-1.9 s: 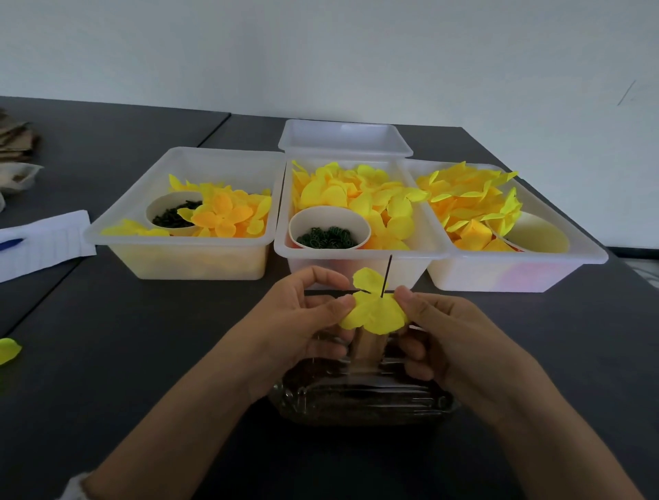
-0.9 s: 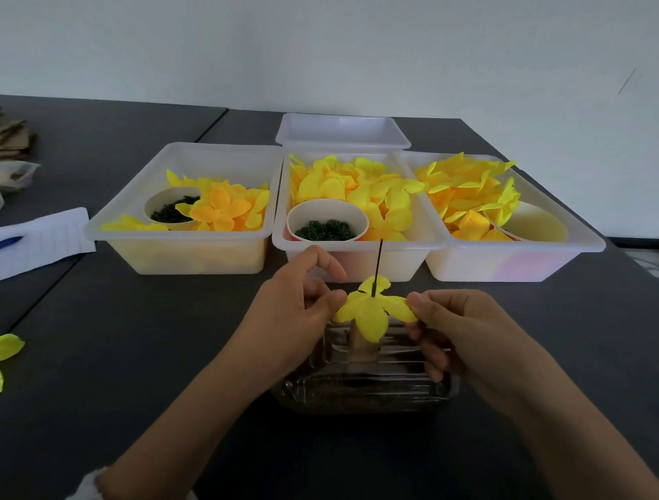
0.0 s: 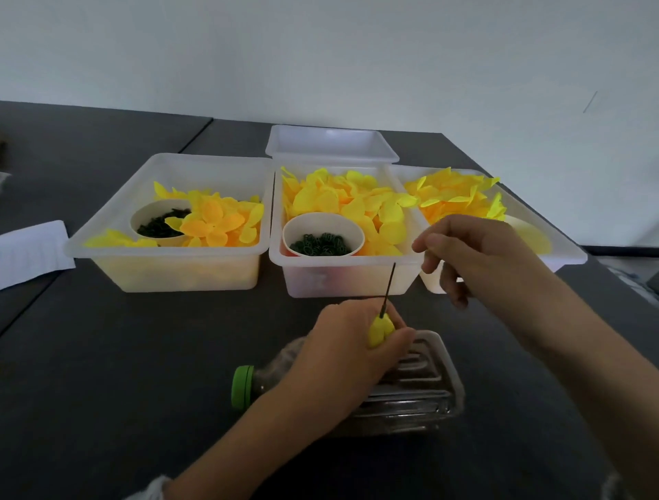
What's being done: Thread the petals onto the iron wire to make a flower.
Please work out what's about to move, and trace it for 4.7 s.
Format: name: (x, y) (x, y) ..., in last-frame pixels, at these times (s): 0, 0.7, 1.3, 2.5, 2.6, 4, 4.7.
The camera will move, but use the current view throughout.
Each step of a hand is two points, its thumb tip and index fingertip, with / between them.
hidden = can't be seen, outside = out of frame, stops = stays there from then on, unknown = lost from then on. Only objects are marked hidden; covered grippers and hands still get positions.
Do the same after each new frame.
small yellow fabric petal piece: (381, 328) (378, 327) (395, 336) (399, 336) (401, 336) (385, 336) (385, 336)
left hand: (415, 329)/(408, 331) (404, 349)/(404, 269) (425, 322)/(435, 319) (417, 331)/(420, 322) (416, 331)/(421, 322) (338, 239)/(347, 236) (320, 195)/(317, 194)
right hand: (427, 235)/(414, 251) (329, 236)/(331, 230) (324, 240)/(324, 235) (320, 224)/(318, 222) (324, 224)/(319, 223) (321, 201)/(316, 210) (318, 198)/(318, 208)

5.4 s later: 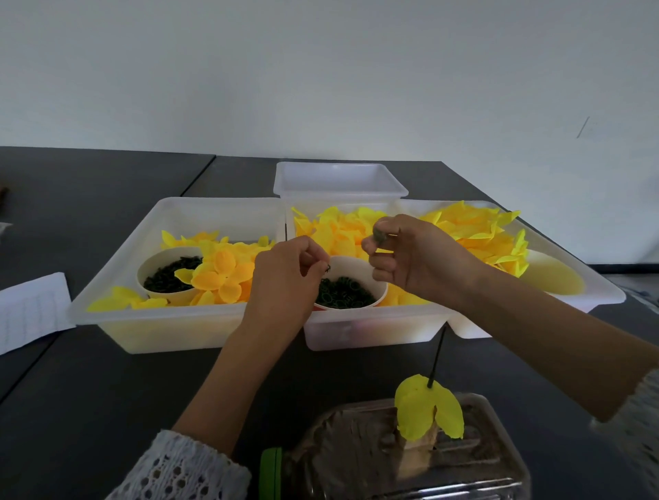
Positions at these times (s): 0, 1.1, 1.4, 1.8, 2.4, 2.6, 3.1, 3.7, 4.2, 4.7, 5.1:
small green plastic flower cap: (380, 236) (445, 336) (441, 336) (434, 336) (445, 332) (445, 335) (440, 335) (439, 338) (440, 339) (437, 334) (439, 329)
left hand: (321, 262)/(328, 261) (482, 406)/(484, 389) (477, 393)/(477, 424) (474, 395)/(463, 427) (471, 395)/(461, 427) (472, 395)/(462, 428) (470, 394)/(461, 426) (471, 394)/(459, 423) (472, 394)/(461, 426) (460, 393)/(457, 424) (463, 393)/(457, 425)
right hand: (372, 230)/(385, 236) (429, 316)/(425, 346) (425, 312)/(418, 345) (418, 314)/(420, 350) (435, 311)/(426, 345) (435, 312)/(427, 344) (428, 315)/(422, 346) (427, 317)/(422, 348) (435, 316)/(418, 352) (447, 347)/(423, 345) (449, 342)/(424, 339)

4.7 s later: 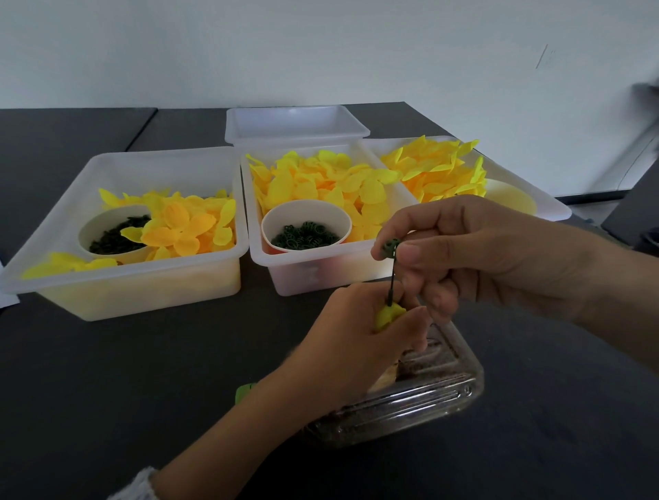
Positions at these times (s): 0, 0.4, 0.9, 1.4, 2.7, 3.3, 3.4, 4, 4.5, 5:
small yellow fabric petal piece: (389, 316) (389, 316) (390, 315) (391, 322) (395, 332) (387, 334) stops
small green plastic flower cap: (391, 247) (394, 244) (388, 296) (391, 307) (389, 313) stops
yellow fabric petal piece: hidden hidden hidden hidden hidden (407, 157) (416, 159) (396, 249) (392, 252) (395, 233)
left hand: (421, 308)/(419, 336) (424, 308)/(419, 337) (426, 306)/(422, 334) (431, 331)/(417, 336) (430, 333)/(401, 302) (383, 233)/(382, 238) (331, 200)/(354, 214) (353, 237)/(370, 277) (358, 245)/(359, 280) (347, 220)/(348, 269)
right hand: (401, 258)/(379, 260) (404, 254)/(380, 256) (394, 280)/(383, 259) (378, 302)/(391, 305) (369, 156)/(407, 177) (407, 123)/(417, 147) (428, 114)/(432, 147) (414, 203)/(416, 229) (412, 208)/(421, 232) (424, 183)/(442, 222)

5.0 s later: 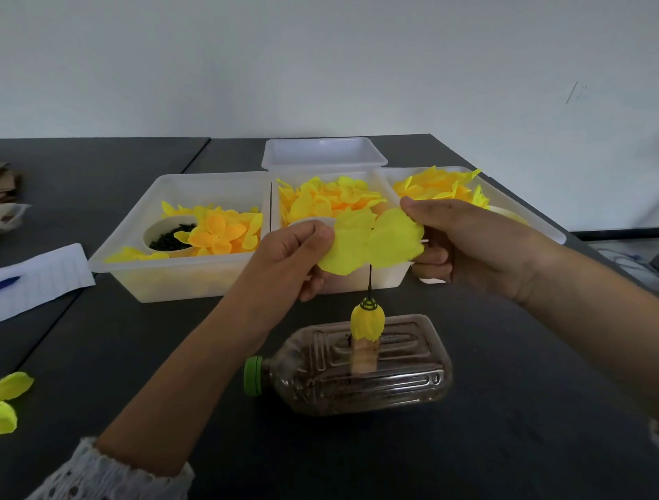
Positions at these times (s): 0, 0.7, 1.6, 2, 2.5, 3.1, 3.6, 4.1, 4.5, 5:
yellow fabric petal piece: (371, 238) (371, 276) (366, 311) stops
yellow fabric petal piece: hidden hidden hidden hidden (378, 177) (370, 245) (366, 249) (375, 246) (373, 251) (370, 298)
left hand: (332, 226)/(334, 264) (336, 261)/(332, 294) (327, 276)/(342, 303) (306, 264)/(326, 275) (323, 217)/(331, 220) (341, 234)/(353, 288) (355, 243)/(365, 286) (332, 249)/(325, 291) (344, 262)/(338, 300) (346, 303)/(339, 339)
right hand: (398, 203)/(407, 232) (390, 244)/(388, 268) (396, 213)/(389, 225) (378, 225)/(385, 217) (402, 159)/(393, 174) (379, 216)/(370, 232) (385, 221)/(400, 245) (397, 224)/(413, 248) (389, 235)/(401, 262) (382, 265)/(399, 291)

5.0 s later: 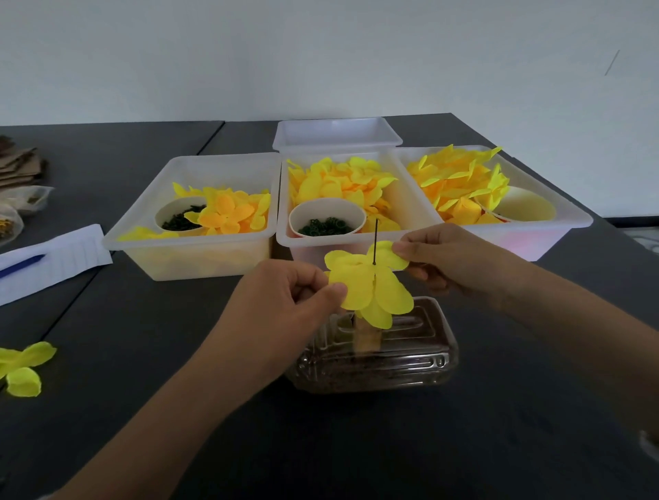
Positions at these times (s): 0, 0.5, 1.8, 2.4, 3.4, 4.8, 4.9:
large pointed yellow fabric petal piece: hidden hidden hidden (471, 175) (526, 182) (485, 251) (478, 248)
curled pointed yellow fabric petal piece: hidden hidden hidden hidden (488, 243) (234, 294) (244, 310)
left hand: (347, 282)/(339, 317) (354, 309)/(345, 337) (310, 252)/(314, 292) (302, 249)/(306, 301) (447, 285)/(401, 197) (238, 321)/(243, 288) (228, 329)/(247, 319)
right hand: (389, 245)/(405, 272) (378, 260)/(401, 283) (471, 210)/(471, 186) (498, 156)/(475, 158) (567, 161)/(563, 159) (585, 232)/(514, 215) (561, 226)/(511, 192)

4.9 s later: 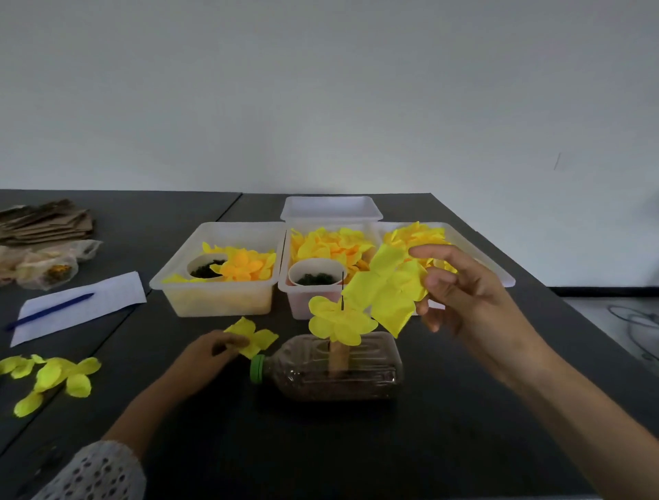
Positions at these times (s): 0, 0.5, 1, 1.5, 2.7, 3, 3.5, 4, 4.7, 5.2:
large pointed yellow fabric petal piece: (388, 287) (355, 257) (342, 259) (351, 283) (348, 278) (346, 278) (345, 290) (344, 312) stops
left hand: (236, 353)/(251, 346) (307, 233)/(335, 272) (315, 249)/(304, 275) (326, 260)/(318, 300) (316, 269)/(308, 303) (314, 270)/(308, 305) (323, 279)/(325, 312) (319, 303)/(309, 336) (325, 318)/(314, 345) (302, 297)/(292, 342)
right hand: (424, 275)/(405, 258) (378, 253)/(366, 243) (366, 254)/(356, 249) (374, 270)/(377, 291) (368, 263)/(373, 283) (364, 266)/(373, 287) (361, 276)/(361, 298) (362, 289)/(371, 313) (358, 309)/(368, 330) (373, 290)/(375, 322)

